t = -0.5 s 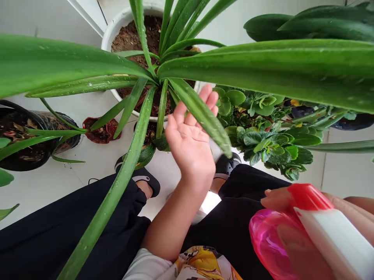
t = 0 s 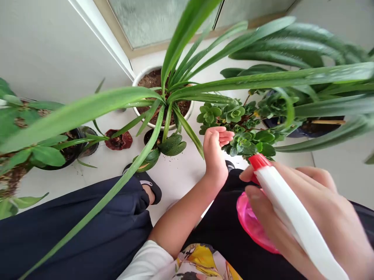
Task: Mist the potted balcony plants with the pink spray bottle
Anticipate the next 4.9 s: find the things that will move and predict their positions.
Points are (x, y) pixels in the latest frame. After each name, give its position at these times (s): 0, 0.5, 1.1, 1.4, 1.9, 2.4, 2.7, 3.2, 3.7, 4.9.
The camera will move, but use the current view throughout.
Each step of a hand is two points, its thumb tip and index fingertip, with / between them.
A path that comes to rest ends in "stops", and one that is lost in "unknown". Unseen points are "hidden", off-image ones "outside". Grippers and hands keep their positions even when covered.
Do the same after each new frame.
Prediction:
pink spray bottle: (269, 214) (273, 218) (196, 220) (192, 229) (208, 237) (250, 254) (246, 246) (250, 241) (261, 242) (264, 241)
left hand: (215, 132)/(224, 132) (228, 185)/(243, 181) (181, 215)/(204, 206) (171, 217)/(196, 202) (183, 217)/(212, 207) (213, 223)/(242, 229) (215, 221)/(242, 230) (219, 221)/(243, 234) (224, 225)/(244, 227) (231, 232)/(239, 221)

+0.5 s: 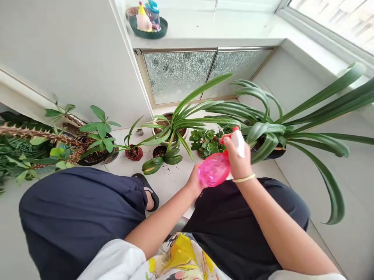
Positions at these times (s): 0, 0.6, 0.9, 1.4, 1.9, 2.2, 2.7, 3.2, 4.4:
pink spray bottle: (217, 166) (185, 180) (182, 177) (189, 179) (214, 197) (214, 199) (218, 202) (222, 197) (224, 197)
left hand: (202, 161)/(210, 162) (176, 181)/(191, 181) (171, 179)/(186, 176) (177, 181)/(195, 179) (196, 191)/(215, 199) (197, 193)/(216, 203) (201, 197)/(218, 209) (203, 194)/(217, 200) (206, 196)/(215, 198)
right hand: (224, 137)/(222, 139) (183, 157)/(185, 157) (177, 154)/(177, 144) (186, 153)/(185, 144) (224, 168)/(223, 171) (224, 170)/(224, 171) (230, 174)/(227, 177) (239, 172)/(235, 173) (241, 169)/(239, 172)

